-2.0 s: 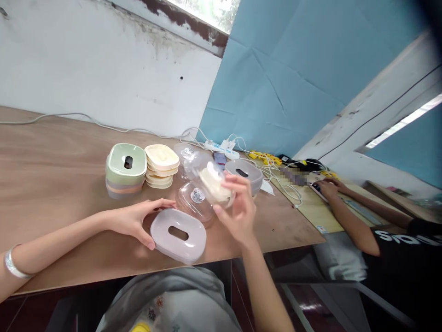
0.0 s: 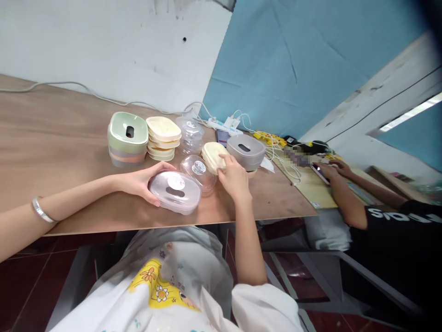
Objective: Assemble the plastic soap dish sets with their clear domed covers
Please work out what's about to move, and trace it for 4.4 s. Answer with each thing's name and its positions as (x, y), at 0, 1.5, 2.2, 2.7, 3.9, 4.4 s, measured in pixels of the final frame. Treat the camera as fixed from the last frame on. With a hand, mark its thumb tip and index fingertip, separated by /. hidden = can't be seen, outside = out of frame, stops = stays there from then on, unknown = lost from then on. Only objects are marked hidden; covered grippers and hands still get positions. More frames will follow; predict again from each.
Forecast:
cream soap dish tray: (215, 155) (175, 204) hidden hidden hidden hidden
left hand: (162, 206)/(177, 173) (169, 198)/(175, 165) (166, 207)/(187, 178) (165, 206)/(185, 176) (161, 198)/(179, 165) (167, 196)/(178, 178)
right hand: (223, 170)/(218, 157) (197, 211)/(202, 213) (191, 212)/(194, 193) (190, 212)/(193, 193) (193, 212)/(196, 193) (192, 215)/(187, 208)

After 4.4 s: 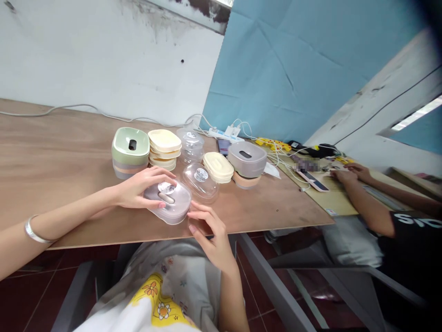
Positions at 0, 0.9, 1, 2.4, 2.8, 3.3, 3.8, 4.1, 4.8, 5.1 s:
lavender slotted soap dish body: (168, 201) (162, 213) (157, 215) (62, 179) (103, 137) (135, 127) (136, 129) stops
clear domed cover: (168, 196) (162, 206) (157, 208) (60, 171) (102, 131) (136, 124) stops
green slotted soap dish body: (131, 146) (131, 146) (131, 146) (131, 146) (131, 146) (131, 146) (133, 142) (167, 171) (170, 182) (169, 184)
clear domed cover: (201, 180) (201, 180) (201, 180) (201, 180) (201, 180) (201, 182) (216, 173) (216, 169) (176, 179) (172, 179)
left hand: (166, 205)/(177, 187) (161, 213)/(173, 195) (151, 214)/(170, 194) (34, 205)/(43, 172) (104, 138)/(106, 134) (112, 131)/(123, 122) (129, 152)/(127, 130) (159, 200)/(155, 142) (170, 203)/(158, 155) (169, 201)/(160, 155)
right hand: (193, 226)/(188, 217) (199, 194)/(205, 182) (199, 195)/(206, 181) (198, 195)/(207, 180) (198, 195)/(207, 180) (197, 197)/(206, 180) (206, 186)/(222, 180) (205, 187)/(219, 179) (164, 196)/(185, 181) (165, 210)/(180, 179)

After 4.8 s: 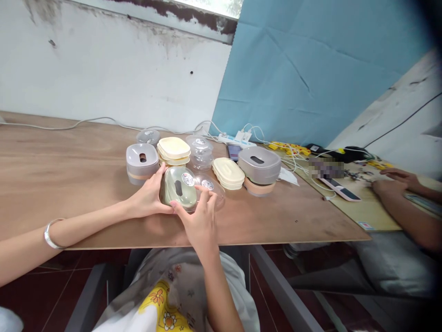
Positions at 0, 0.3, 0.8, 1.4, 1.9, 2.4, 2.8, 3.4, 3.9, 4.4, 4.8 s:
green slotted soap dish body: (179, 188) (178, 190) (180, 209) (180, 210) (179, 211) (179, 212) (191, 203) (182, 190) (175, 187) stops
clear domed cover: (183, 185) (179, 185) (182, 197) (182, 197) (182, 197) (180, 197) (195, 180) hidden hidden hidden hidden
left hand: (178, 209)/(168, 161) (178, 207)/(170, 161) (167, 208)/(183, 178) (164, 206)/(185, 181) (164, 205)/(187, 186) (164, 198)/(186, 188) (175, 216)/(189, 188) (175, 188)/(181, 192) (168, 175)/(179, 184) (167, 176)/(181, 186) (167, 175)/(181, 186)
right hand: (172, 202)/(193, 187) (173, 216)/(189, 185) (188, 209)/(193, 182) (189, 211)/(190, 186) (186, 209)/(197, 180) (190, 208)/(190, 189) (189, 198)/(198, 190) (207, 192)/(213, 183) (223, 194)/(231, 180) (232, 189)/(232, 178) (234, 190)/(233, 184)

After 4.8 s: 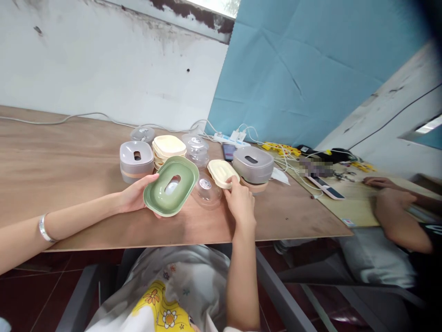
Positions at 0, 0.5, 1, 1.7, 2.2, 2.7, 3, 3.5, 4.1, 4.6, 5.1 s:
green slotted soap dish body: (171, 185) (171, 186) (162, 211) (179, 185) (178, 183) (179, 185) (179, 191) (180, 192) (178, 196) (177, 203) (177, 204)
clear domed cover: hidden hidden hidden (184, 177) (181, 175) (181, 176) (181, 178) (180, 182) (179, 186) (177, 197) (177, 198)
cream soap dish tray: (223, 172) (237, 171) (187, 201) (181, 204) (180, 197) (180, 198) (179, 207) (179, 206) hidden hidden hidden
left hand: (162, 174)/(176, 185) (160, 169)/(174, 181) (168, 183)/(178, 195) (171, 183)/(175, 182) (173, 203)/(173, 177) (171, 202)/(173, 180) (169, 208)/(176, 184) (169, 209)/(176, 185) (168, 199)/(176, 179) (170, 210)/(177, 183) (170, 214)/(179, 188)
right hand: (228, 189)/(227, 183) (251, 188)/(254, 190) (214, 192)/(211, 198) (206, 192)/(203, 192) (203, 192)/(201, 192) (191, 199)/(204, 183) (183, 211)/(200, 180) (186, 208)/(200, 182) (189, 203)/(201, 179) (178, 217)/(194, 180) (202, 193)/(204, 182)

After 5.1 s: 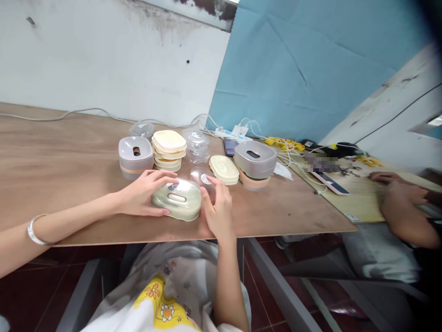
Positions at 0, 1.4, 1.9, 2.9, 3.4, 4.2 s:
green slotted soap dish body: (177, 200) (172, 184) stops
clear domed cover: (177, 194) (172, 178) (172, 178) hidden hidden hidden
cream soap dish tray: (169, 140) (166, 140) (164, 140) (187, 183) (178, 182) (177, 190)
lavender slotted soap dish body: (136, 151) (136, 151) (136, 151) (136, 151) (135, 152) (180, 169)
left hand: (170, 210)/(179, 184) (155, 165)/(157, 156) (160, 165)/(161, 155) (161, 180)/(170, 185) (149, 159)/(140, 156) (157, 172)/(161, 170)
right hand: (202, 189)/(204, 178) (201, 194)/(208, 190) (200, 194)/(208, 189) (201, 197)/(202, 177) (192, 198)/(194, 181) (191, 197)/(203, 172)

